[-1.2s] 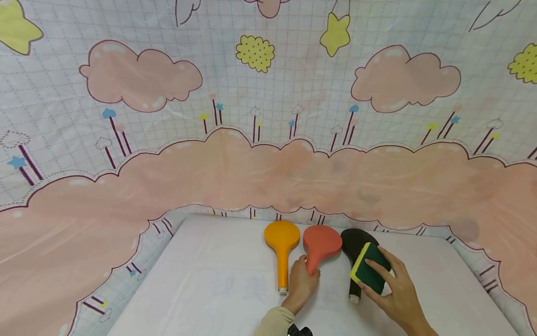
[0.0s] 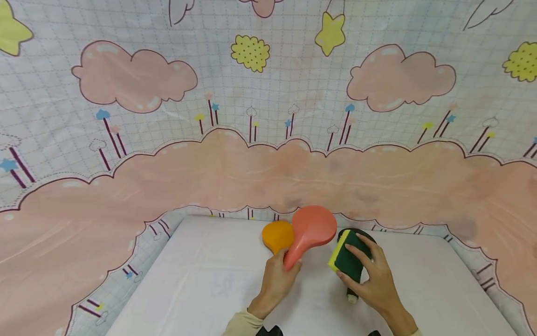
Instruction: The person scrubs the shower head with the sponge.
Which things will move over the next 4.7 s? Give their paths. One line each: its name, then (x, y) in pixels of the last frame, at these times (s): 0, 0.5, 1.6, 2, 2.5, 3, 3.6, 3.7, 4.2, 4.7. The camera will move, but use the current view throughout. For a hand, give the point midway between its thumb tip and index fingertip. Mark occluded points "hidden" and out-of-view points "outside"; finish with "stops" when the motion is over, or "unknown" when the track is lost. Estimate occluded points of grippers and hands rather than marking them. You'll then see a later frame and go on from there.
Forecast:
coral pink shower head: (308, 233) (310, 231) (303, 234) (303, 234) (303, 235) (305, 240) (306, 239) (306, 238) (306, 239) (308, 244)
green and yellow sponge: (349, 255) (331, 248) (334, 240) (321, 252) (326, 250) (341, 242) (335, 248) (333, 249) (334, 251) (347, 242)
left hand: (292, 255) (292, 258) (282, 261) (282, 260) (284, 261) (284, 266) (286, 264) (286, 263) (285, 264) (284, 270)
right hand: (337, 260) (317, 254) (318, 246) (307, 258) (313, 256) (326, 246) (321, 253) (318, 256) (320, 257) (334, 247)

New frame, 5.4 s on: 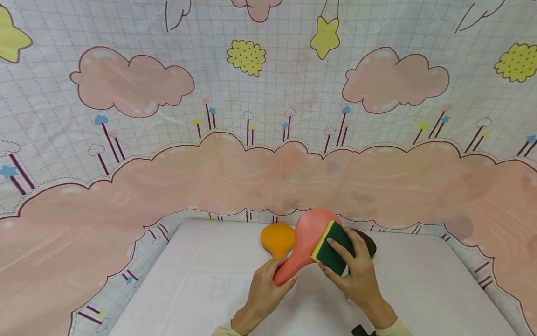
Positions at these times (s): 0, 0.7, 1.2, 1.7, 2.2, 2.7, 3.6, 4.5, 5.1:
coral pink shower head: (306, 243) (307, 243) (307, 244) (305, 242) (309, 246) (311, 247) (307, 246) (312, 254) (306, 249)
green and yellow sponge: (333, 247) (340, 246) (339, 245) (326, 254) (338, 246) (343, 243) (328, 251) (342, 237) (326, 246)
left hand: (287, 268) (285, 269) (285, 271) (289, 272) (291, 275) (290, 274) (292, 271) (290, 279) (293, 273)
right hand: (319, 254) (324, 251) (324, 251) (312, 261) (324, 252) (329, 247) (313, 258) (327, 240) (313, 253)

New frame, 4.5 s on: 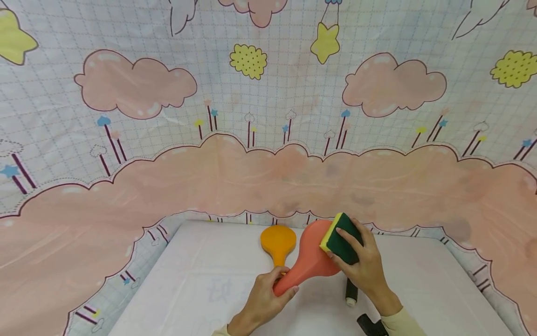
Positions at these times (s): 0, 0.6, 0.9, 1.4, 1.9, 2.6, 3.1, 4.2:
coral pink shower head: (312, 256) (305, 250) (306, 250) (311, 258) (311, 261) (303, 269) (304, 240) (306, 239)
green and yellow sponge: (341, 239) (326, 247) (327, 247) (337, 237) (331, 238) (322, 246) (321, 250) (336, 248)
left hand: (290, 280) (293, 275) (292, 275) (291, 281) (293, 281) (294, 279) (294, 275) (289, 266)
right hand: (327, 241) (313, 254) (314, 255) (324, 242) (318, 245) (307, 255) (308, 257) (322, 254)

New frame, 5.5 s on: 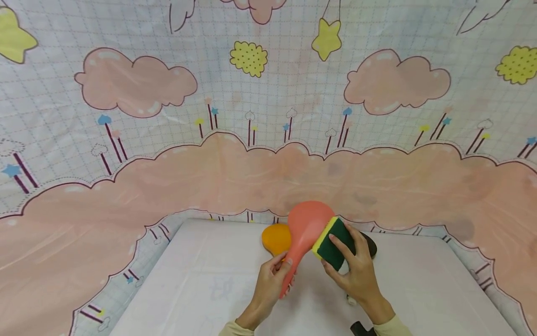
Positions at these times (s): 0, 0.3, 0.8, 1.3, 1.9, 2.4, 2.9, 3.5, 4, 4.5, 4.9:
coral pink shower head: (303, 237) (303, 239) (302, 241) (302, 237) (302, 233) (303, 230) (302, 229) (299, 230) (302, 231) (301, 230) (299, 227)
green and yellow sponge: (334, 244) (332, 242) (330, 242) (324, 247) (318, 253) (313, 263) (313, 263) (315, 252) (309, 267) (308, 264) (312, 255)
right hand: (322, 248) (319, 249) (318, 249) (311, 255) (305, 261) (301, 271) (300, 271) (301, 259) (295, 276) (295, 274) (299, 264)

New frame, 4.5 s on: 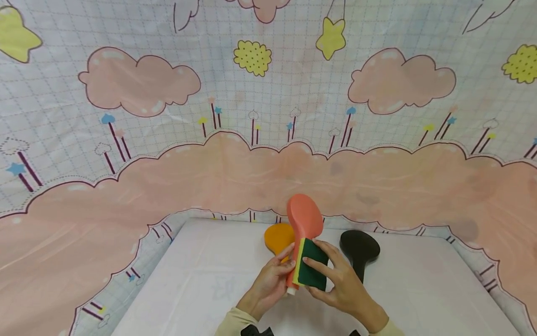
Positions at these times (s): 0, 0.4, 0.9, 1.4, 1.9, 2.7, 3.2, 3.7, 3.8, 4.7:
green and yellow sponge: (311, 264) (315, 255) (314, 260) (312, 270) (313, 269) (317, 263) (311, 271) (311, 273) (311, 272) (321, 258)
right hand: (298, 274) (302, 264) (300, 270) (298, 280) (300, 278) (304, 273) (298, 281) (298, 283) (298, 281) (309, 267)

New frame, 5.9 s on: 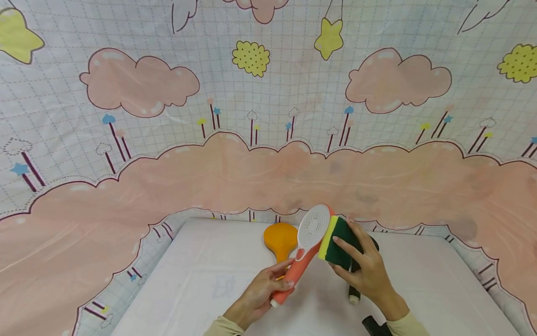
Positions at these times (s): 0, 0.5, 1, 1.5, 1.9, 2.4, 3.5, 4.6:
green and yellow sponge: (339, 243) (345, 240) (347, 240) (346, 241) (342, 245) (343, 246) (350, 239) (339, 241)
left hand: (289, 270) (282, 270) (277, 273) (278, 271) (280, 268) (277, 270) (279, 274) (284, 265)
right hand: (327, 251) (331, 246) (334, 248) (333, 248) (329, 253) (331, 253) (337, 246) (326, 248)

